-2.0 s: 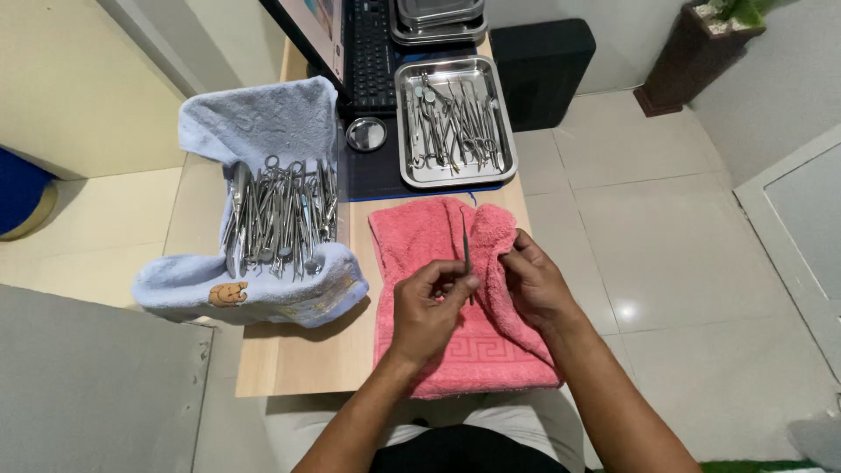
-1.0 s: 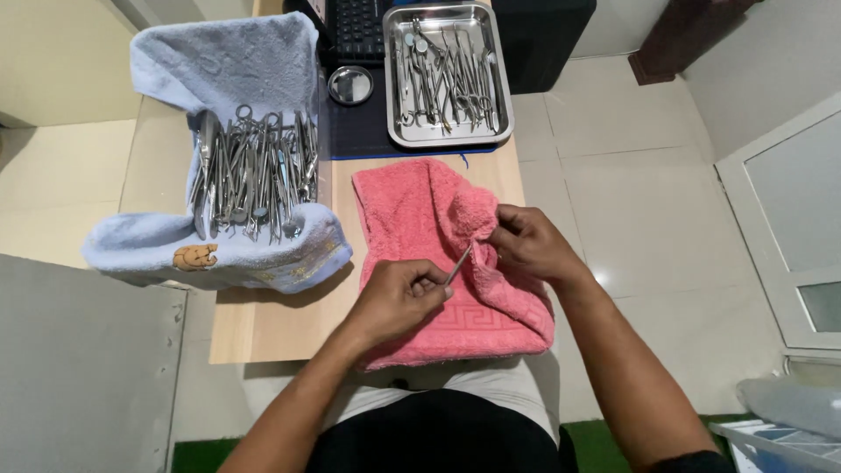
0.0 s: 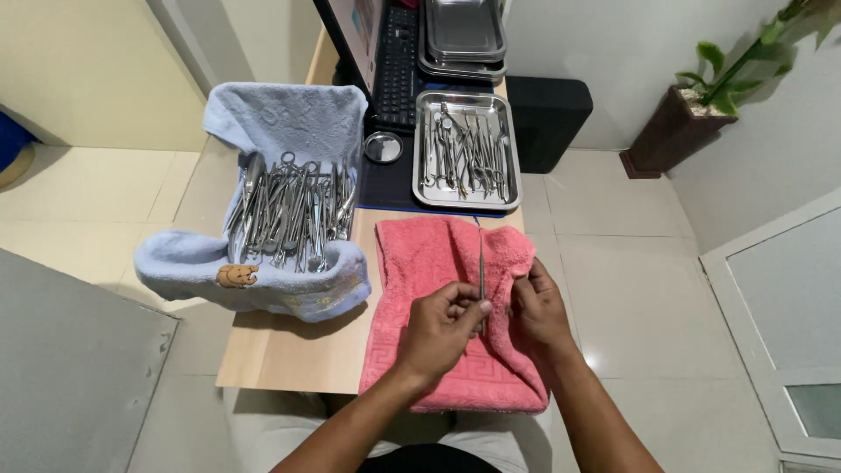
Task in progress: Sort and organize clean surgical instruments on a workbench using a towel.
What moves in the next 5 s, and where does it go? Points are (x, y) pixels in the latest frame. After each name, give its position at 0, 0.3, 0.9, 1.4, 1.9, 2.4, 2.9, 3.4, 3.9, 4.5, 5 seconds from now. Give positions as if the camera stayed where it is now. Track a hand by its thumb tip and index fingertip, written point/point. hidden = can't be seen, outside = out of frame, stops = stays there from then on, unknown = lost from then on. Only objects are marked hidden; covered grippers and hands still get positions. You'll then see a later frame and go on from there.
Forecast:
pink towel: (455, 315) (455, 314) (456, 328) (444, 327) (454, 328) (451, 333) (450, 322) (452, 325) (457, 317) (447, 312) (447, 312)
thin steel dental probe: (481, 279) (483, 289) (472, 283) (446, 239) (474, 270) (429, 270) (477, 307) (469, 328) (447, 291) (468, 232) (443, 166)
left hand: (487, 306)/(486, 304) (484, 309)/(481, 304) (476, 270)/(476, 269) (418, 187)/(424, 190) (462, 224)/(463, 220) (435, 297)/(442, 289) (470, 332)/(473, 335) (460, 357)/(459, 363) (451, 310)/(455, 307) (460, 296)/(450, 258) (463, 329)/(456, 278)
right hand: (517, 272)/(510, 263) (496, 279)/(482, 273) (483, 283)/(463, 276) (473, 313)/(471, 318) (479, 299)/(477, 305) (473, 322)/(480, 312) (487, 303)/(478, 293) (499, 291)/(488, 284) (514, 278)/(532, 262) (463, 247)/(460, 247) (441, 160)/(446, 156)

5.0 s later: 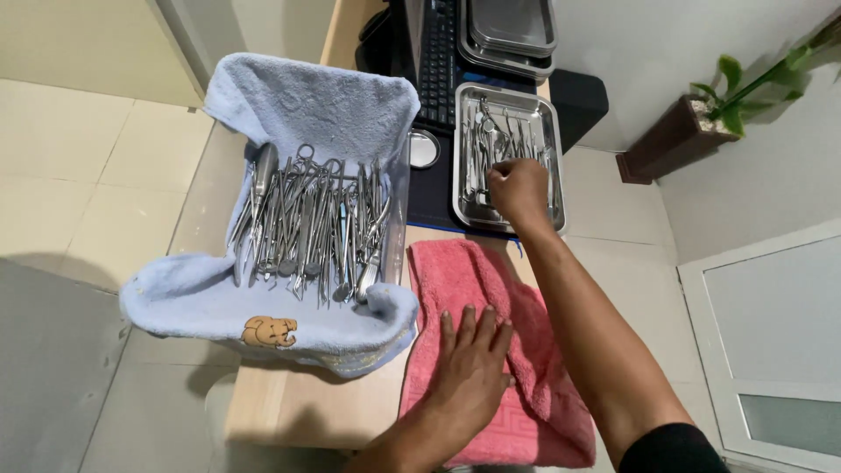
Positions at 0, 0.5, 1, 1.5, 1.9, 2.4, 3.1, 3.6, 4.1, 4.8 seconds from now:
pink towel: (493, 352) (493, 352) (497, 351) (514, 363) (508, 362) (505, 364) (488, 355) (485, 347) stops
thin steel dental probe: (491, 177) (474, 167) hidden hidden hidden hidden hidden hidden hidden hidden
left hand: (511, 381)/(507, 321) (509, 378)/(506, 321) (514, 379)/(502, 307) (498, 331)/(470, 281) (460, 287)/(442, 250) (509, 314)/(493, 278) (465, 305)/(450, 270) (485, 318)/(455, 265) (384, 273)/(380, 267) (302, 246)/(283, 224)
right hand: (492, 170)/(496, 166) (477, 165)/(479, 163) (545, 320)/(568, 296) (591, 294)/(608, 272) (526, 326)/(534, 287) (525, 327)/(532, 289) (464, 304)/(469, 264) (495, 309)/(518, 270) (472, 268)/(482, 253) (326, 235)/(311, 227)

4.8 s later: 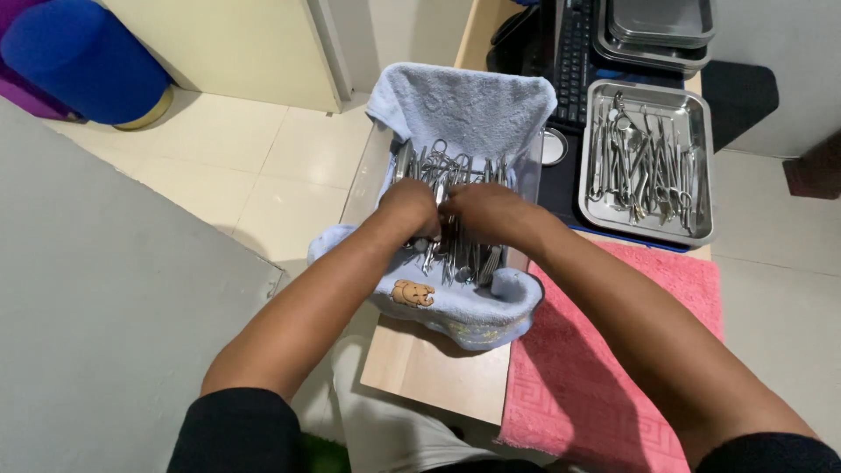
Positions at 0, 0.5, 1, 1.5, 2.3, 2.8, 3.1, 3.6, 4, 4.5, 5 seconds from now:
left hand: (435, 239)/(419, 218) (438, 215)/(411, 198) (422, 210)/(416, 197) (424, 207)/(416, 191) (426, 184)/(424, 168) (427, 159)/(411, 148) (429, 160)/(412, 150) (413, 136)/(408, 143) (471, 157)/(481, 142) (463, 150)/(462, 150) (460, 189)/(476, 145)
right hand: (461, 230)/(447, 222) (455, 230)/(454, 206) (454, 229)/(438, 210) (463, 227)/(440, 216) (455, 234)/(436, 241) (455, 219)/(445, 219) (457, 207)/(451, 200) (469, 187)/(458, 176) (477, 155)/(477, 147) (465, 165)/(468, 164) (475, 154)/(478, 155)

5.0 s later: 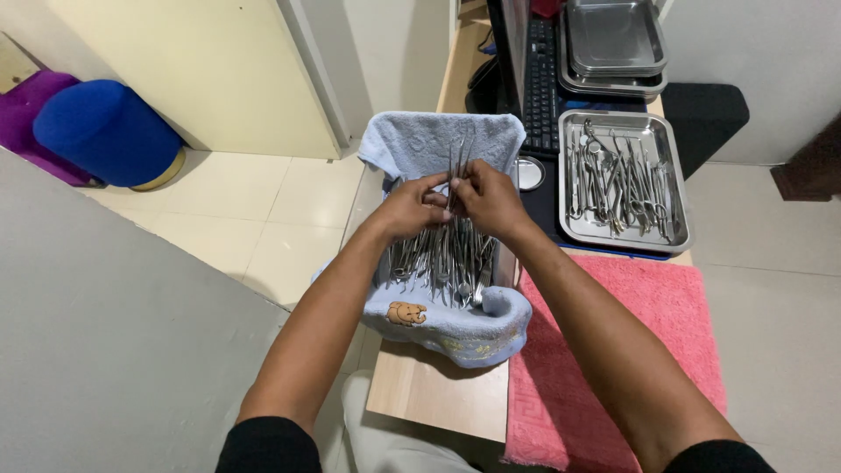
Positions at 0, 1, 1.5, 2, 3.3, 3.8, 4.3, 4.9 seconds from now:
angled steel tweezers: (465, 168) (477, 156) (457, 169) (462, 177) (640, 354) stops
slim steel tweezers: (459, 171) (468, 162) (451, 171) (457, 179) (612, 348) stops
double-ended steel dental explorer: hidden (439, 216) (443, 182) (451, 182) (595, 357) (593, 345) stops
left hand: (445, 215)/(456, 175) (441, 231)/(447, 211) (447, 201)/(448, 195) (446, 214)/(446, 205) (627, 374)/(612, 338) (628, 391)/(617, 367) (404, 212)/(401, 206) (400, 215)/(394, 206)
right hand: (453, 182)/(458, 183) (462, 171)/(469, 176) (453, 181)/(449, 176) (469, 166)/(467, 152) (677, 381)/(684, 357) (659, 388)/(672, 363) (553, 308)/(557, 290) (478, 266)/(486, 267)

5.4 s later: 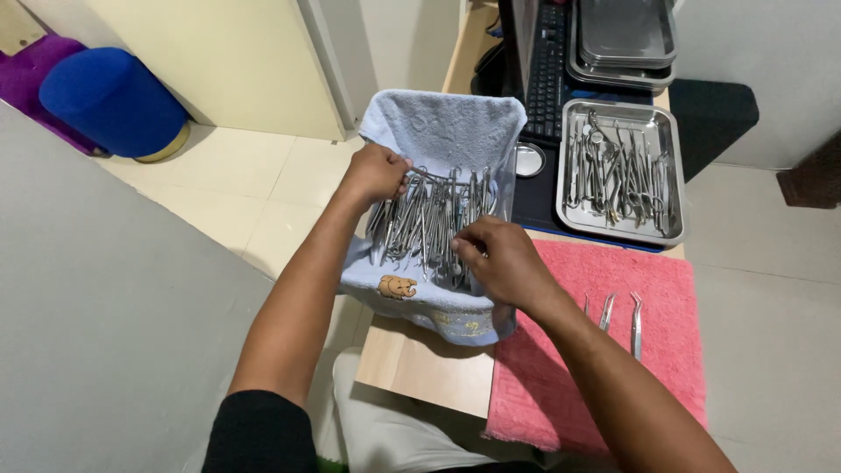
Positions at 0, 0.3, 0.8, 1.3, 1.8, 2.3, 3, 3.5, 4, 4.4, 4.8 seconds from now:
pink towel: (598, 348) (598, 348) (598, 348) (598, 348) (633, 370) (634, 381) (604, 366) (610, 369) (626, 365) (624, 377) (639, 399)
ring-handled steel forceps: (423, 175) (441, 156) (684, 419) outside outside outside outside outside outside outside hidden
left hand: (410, 163)/(401, 176) (422, 118)/(412, 126) (623, 300)/(610, 297) (558, 371)/(539, 331) (578, 357)/(553, 321) (629, 402)/(596, 364) (540, 361)/(510, 332) (568, 383)/(537, 349) (618, 424)/(598, 359) outside/(559, 409) outside
right hand: (455, 245)/(459, 242) (467, 237)/(469, 232) (653, 309)/(648, 309) (728, 376)/(711, 378) (745, 395)/(739, 386) (654, 413)/(657, 366) (609, 407)/(611, 379) (603, 410)/(605, 371) (644, 455)/(670, 449) outside/(697, 443) outside

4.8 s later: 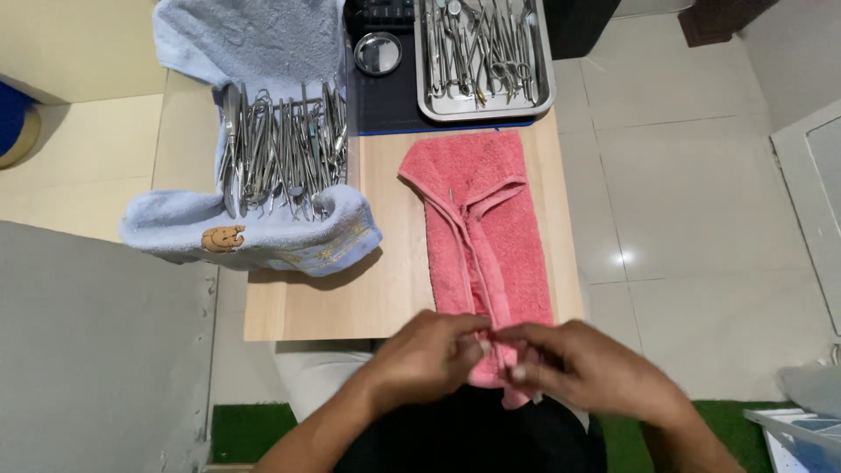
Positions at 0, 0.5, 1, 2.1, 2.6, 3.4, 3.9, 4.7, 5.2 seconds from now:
left hand: (489, 352)/(480, 333) (455, 207)/(473, 179) (466, 211)/(463, 166) (475, 242)/(467, 202) (518, 209)/(514, 178) (515, 191)/(521, 162) (520, 192)/(532, 158) (500, 283)/(467, 225) (460, 285)/(459, 279)
right hand: (521, 371)/(495, 343) (495, 165)/(508, 168) (480, 202)/(488, 160) (483, 253)/(489, 210) (467, 259)/(484, 209) (452, 295)/(459, 244) (461, 285)/(487, 227) (474, 203)/(472, 161) (442, 209)/(451, 162)

